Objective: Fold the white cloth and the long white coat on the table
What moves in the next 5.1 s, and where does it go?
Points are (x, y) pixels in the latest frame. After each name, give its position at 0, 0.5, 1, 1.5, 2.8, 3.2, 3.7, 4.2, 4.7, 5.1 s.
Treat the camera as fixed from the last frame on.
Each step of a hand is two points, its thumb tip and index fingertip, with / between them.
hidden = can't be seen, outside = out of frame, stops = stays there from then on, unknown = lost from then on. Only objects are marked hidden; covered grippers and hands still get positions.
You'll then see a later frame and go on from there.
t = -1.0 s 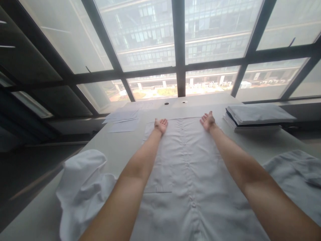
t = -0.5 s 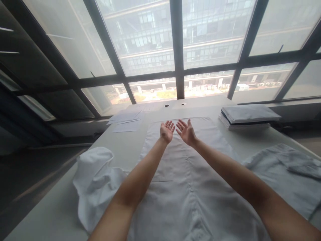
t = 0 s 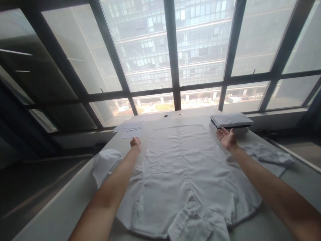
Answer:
left hand: (136, 135)/(139, 133) (168, 173)/(170, 162) (180, 200)/(186, 186) (180, 200)/(187, 189) stops
right hand: (232, 129)/(220, 126) (214, 146)/(200, 148) (209, 156)/(200, 158) (207, 159)/(202, 160) (207, 163)/(202, 161) (224, 154)/(219, 151) (221, 157)/(219, 154) (222, 157)/(221, 156) (215, 173)/(204, 171) (219, 163)/(211, 160)

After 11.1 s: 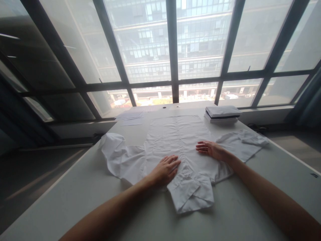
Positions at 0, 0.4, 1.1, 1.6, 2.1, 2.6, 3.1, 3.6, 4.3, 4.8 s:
right hand: (203, 143)/(199, 143) (203, 143)/(199, 143) (203, 143)/(199, 143) (203, 144)/(200, 144) (203, 143)/(200, 144) (203, 144)/(200, 144) (206, 138)/(202, 138) (213, 135)/(208, 135) (254, 139)/(253, 136) (256, 137)/(258, 138)

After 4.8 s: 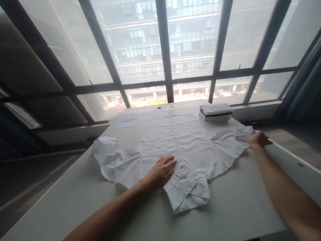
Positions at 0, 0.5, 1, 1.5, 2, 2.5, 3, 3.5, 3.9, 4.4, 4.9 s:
left hand: (172, 170)/(178, 162) (172, 170)/(178, 162) (171, 168)/(176, 160) (182, 151)/(185, 146) (165, 130)/(162, 128) (151, 128)/(146, 127) (153, 118)/(149, 118) (153, 120)/(148, 121) (151, 127)/(149, 128) (203, 147)/(208, 144) (222, 164)/(224, 154)
right hand: (248, 132)/(250, 133) (210, 129)/(217, 137) (193, 157)/(189, 155) (188, 156)/(185, 156) (223, 125)/(220, 125) unknown

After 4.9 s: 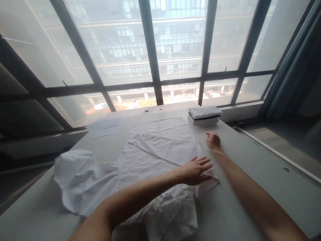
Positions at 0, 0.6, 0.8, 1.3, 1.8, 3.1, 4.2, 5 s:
left hand: (212, 177)/(214, 164) (205, 158)/(203, 147) (209, 168)/(203, 152) (230, 220)/(226, 186) (196, 155)/(194, 145) (159, 138)/(158, 133) (193, 161)/(197, 152) (193, 161)/(197, 151)
right hand: (207, 134)/(204, 134) (199, 130)/(193, 132) (203, 129)/(193, 132) (204, 129)/(194, 133) (206, 129)/(195, 132) (218, 130)/(210, 129) (201, 135)/(194, 135) (202, 149)/(202, 158)

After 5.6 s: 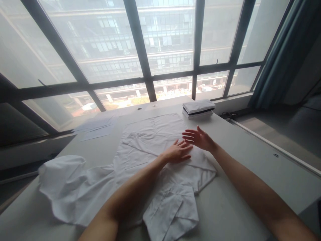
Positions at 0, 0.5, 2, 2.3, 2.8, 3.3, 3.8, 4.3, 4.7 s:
left hand: (191, 158)/(195, 148) (209, 188)/(218, 174) (149, 138)/(143, 133) stops

